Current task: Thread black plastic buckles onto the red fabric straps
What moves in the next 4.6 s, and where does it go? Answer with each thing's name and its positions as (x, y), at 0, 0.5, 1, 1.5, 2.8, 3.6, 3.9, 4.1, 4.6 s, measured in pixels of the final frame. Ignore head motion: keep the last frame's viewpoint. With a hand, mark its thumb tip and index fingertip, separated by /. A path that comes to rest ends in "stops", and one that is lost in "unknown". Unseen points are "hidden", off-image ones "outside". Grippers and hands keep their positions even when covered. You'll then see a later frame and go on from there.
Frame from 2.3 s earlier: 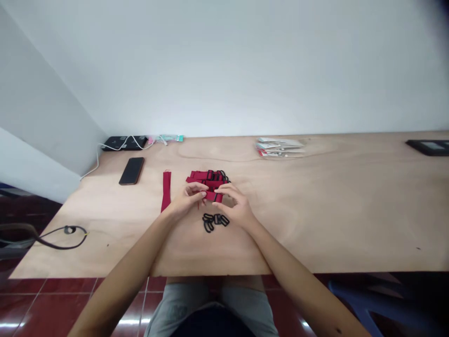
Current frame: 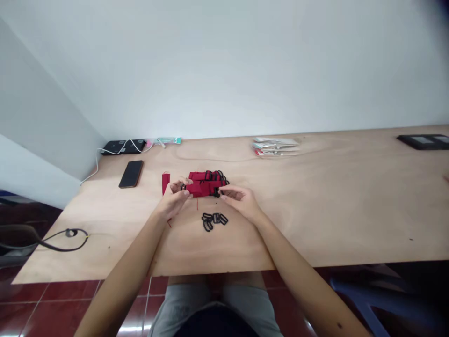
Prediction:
red fabric strap: (201, 190) (193, 198) (216, 199) (230, 181) (172, 208) (173, 194) stops
black plastic slider buckle: (218, 192) (218, 213) (218, 213) hidden hidden hidden hidden hidden hidden
black plastic loop buckle: (184, 189) (200, 199) (200, 197) (214, 214) hidden hidden hidden hidden hidden
left hand: (190, 192)/(187, 184) (200, 204)/(200, 190) (199, 202)/(198, 191) (215, 221)/(215, 211) (185, 192)/(187, 188) (204, 193)/(208, 188) (205, 193)/(204, 196) (204, 192)/(204, 192) (206, 193)/(202, 190)
right hand: (221, 197)/(219, 190) (219, 197)/(216, 199) (230, 203)/(234, 207) (241, 188)/(238, 188) (214, 198)/(212, 197) (213, 198)/(212, 190) stops

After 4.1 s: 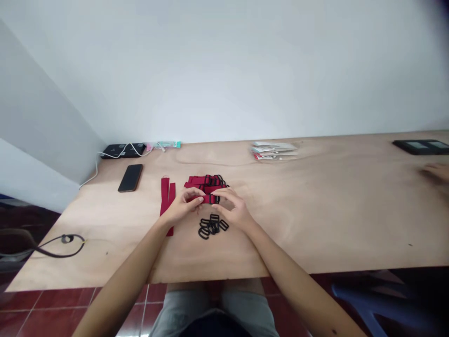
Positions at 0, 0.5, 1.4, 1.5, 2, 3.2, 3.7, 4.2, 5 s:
red fabric strap: (208, 198) (208, 198) (212, 200) (213, 200) (211, 199) (224, 200) (209, 196) stops
black plastic loop buckle: (217, 198) (217, 199) hidden hidden hidden (204, 202) (195, 197) stops
left hand: (204, 197)/(204, 197) (205, 197)/(202, 194) (208, 198)/(205, 195) (208, 198)/(206, 195) (213, 205)/(210, 195) (212, 206)/(210, 198) (204, 201)/(202, 193) stops
right hand: (213, 204)/(212, 195) (213, 204)/(211, 195) (210, 205)/(208, 198) (210, 204)/(209, 199) (212, 204)/(214, 196) (211, 204)/(212, 196) (219, 197)/(219, 189) (219, 198)/(219, 189) (219, 201)/(217, 192)

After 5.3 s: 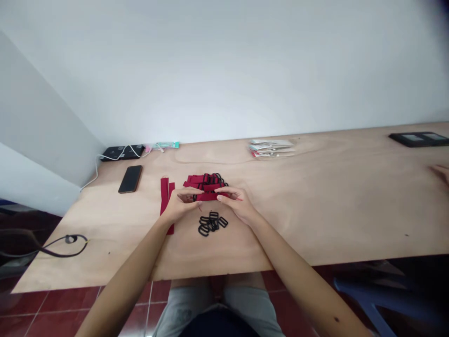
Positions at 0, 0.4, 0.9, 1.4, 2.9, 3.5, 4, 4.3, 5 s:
red fabric strap: (207, 197) (205, 189) (204, 192) (214, 202) (225, 199) (212, 200) (190, 195) (172, 208) (173, 197)
red fabric strap: hidden hidden hidden hidden (199, 196) (199, 196) (199, 196) (199, 197) (208, 201)
black plastic loop buckle: (194, 197) (192, 195) (195, 195) (200, 196) (210, 216) hidden hidden hidden hidden
left hand: (203, 202)/(202, 193) (192, 191)/(191, 184) (192, 192)/(191, 185) (204, 201)/(203, 193) (214, 224)/(217, 216) (212, 203)/(210, 198) (191, 190)/(187, 177) (173, 200)/(166, 192) (206, 202)/(205, 202)
right hand: (217, 197)/(216, 191) (216, 202)/(215, 193) (214, 204)/(213, 207) (220, 206)/(224, 208) (226, 202)/(228, 201) (213, 200)/(213, 201) (215, 198)/(210, 196) (214, 199)/(209, 201) (213, 205)/(209, 199)

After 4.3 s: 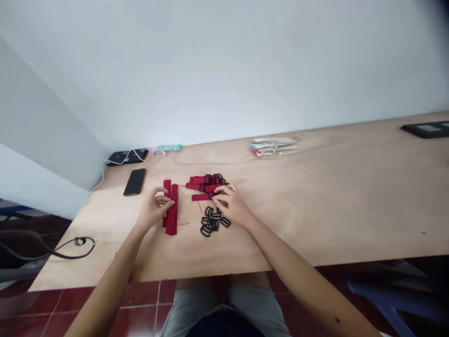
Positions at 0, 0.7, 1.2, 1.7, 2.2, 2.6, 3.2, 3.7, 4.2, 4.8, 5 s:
red fabric strap: (173, 209) (174, 198) stops
red fabric strap: (201, 198) (209, 201) (204, 200) (208, 203) (211, 200) (214, 200) (215, 200) (215, 200) (222, 198) stops
black plastic loop buckle: hidden (218, 200) (217, 201) (216, 202) (218, 199) hidden hidden hidden (207, 196) hidden hidden
left hand: (175, 201)/(168, 193) (208, 203)/(207, 203) (208, 200)/(209, 200) (211, 201)/(210, 203) (210, 200)/(209, 195) (210, 198)/(209, 195) (211, 199)/(210, 195) (213, 201)/(212, 196) (208, 196)/(208, 193) (213, 204)/(214, 195) (213, 204)/(213, 196)
right hand: (216, 200)/(211, 201) (215, 205)/(211, 199) (214, 207)/(209, 199) (212, 208)/(210, 200) (212, 204)/(212, 194) stops

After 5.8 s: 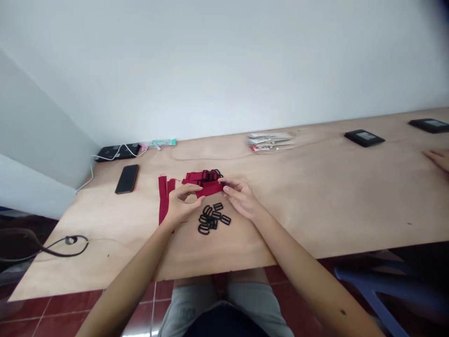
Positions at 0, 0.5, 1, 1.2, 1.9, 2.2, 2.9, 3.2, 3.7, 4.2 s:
red fabric strap: (209, 189) (206, 186) (207, 190) (208, 191) (211, 198) (212, 193) (240, 176) (223, 197) (207, 202) (170, 206)
black plastic slider buckle: (222, 185) (222, 188) (223, 203) hidden hidden hidden hidden hidden hidden hidden
black plastic loop buckle: hidden hidden (195, 190) (195, 190) (202, 199) (202, 201) stops
left hand: (204, 196)/(202, 191) (195, 188)/(193, 183) (193, 184)/(196, 180) (194, 184)/(197, 180) (204, 192)/(208, 193) (208, 196)/(210, 195) (214, 211)/(212, 206) (215, 209)/(216, 204) (207, 195)/(202, 200) (170, 200)/(167, 187)
right hand: (222, 190)/(219, 181) (221, 194)/(219, 186) (211, 213)/(209, 204) (213, 200)/(211, 202) (216, 203)/(212, 191) (221, 191)/(220, 191) (234, 178)/(237, 176) (220, 189)/(222, 185) (213, 192)/(216, 196) (224, 185)/(221, 185)

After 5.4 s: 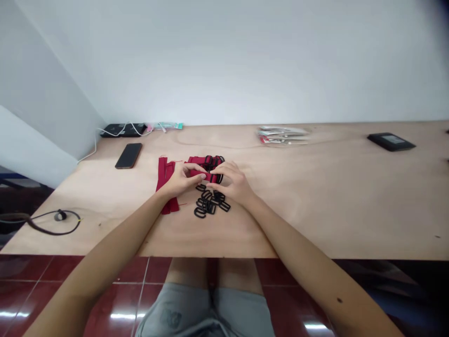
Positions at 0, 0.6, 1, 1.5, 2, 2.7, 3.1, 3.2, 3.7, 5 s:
red fabric strap: (207, 176) (211, 178) (213, 175) (211, 173) (214, 176) (214, 178) (214, 175) (215, 174) (219, 172) (215, 178)
left hand: (208, 176)/(208, 174) (210, 179)/(210, 173) (209, 176)/(208, 168) (206, 170)/(202, 167) (209, 173)/(205, 169) (212, 178)/(208, 172) (210, 176)/(207, 170) stops
right hand: (207, 185)/(210, 176) (207, 185)/(209, 173) (206, 182)/(209, 172) (208, 182)/(215, 168) (208, 182)/(213, 172) (210, 181)/(212, 177) (210, 181)/(211, 174) (210, 181)/(212, 174) (213, 177)/(213, 171) (209, 182)/(211, 173)

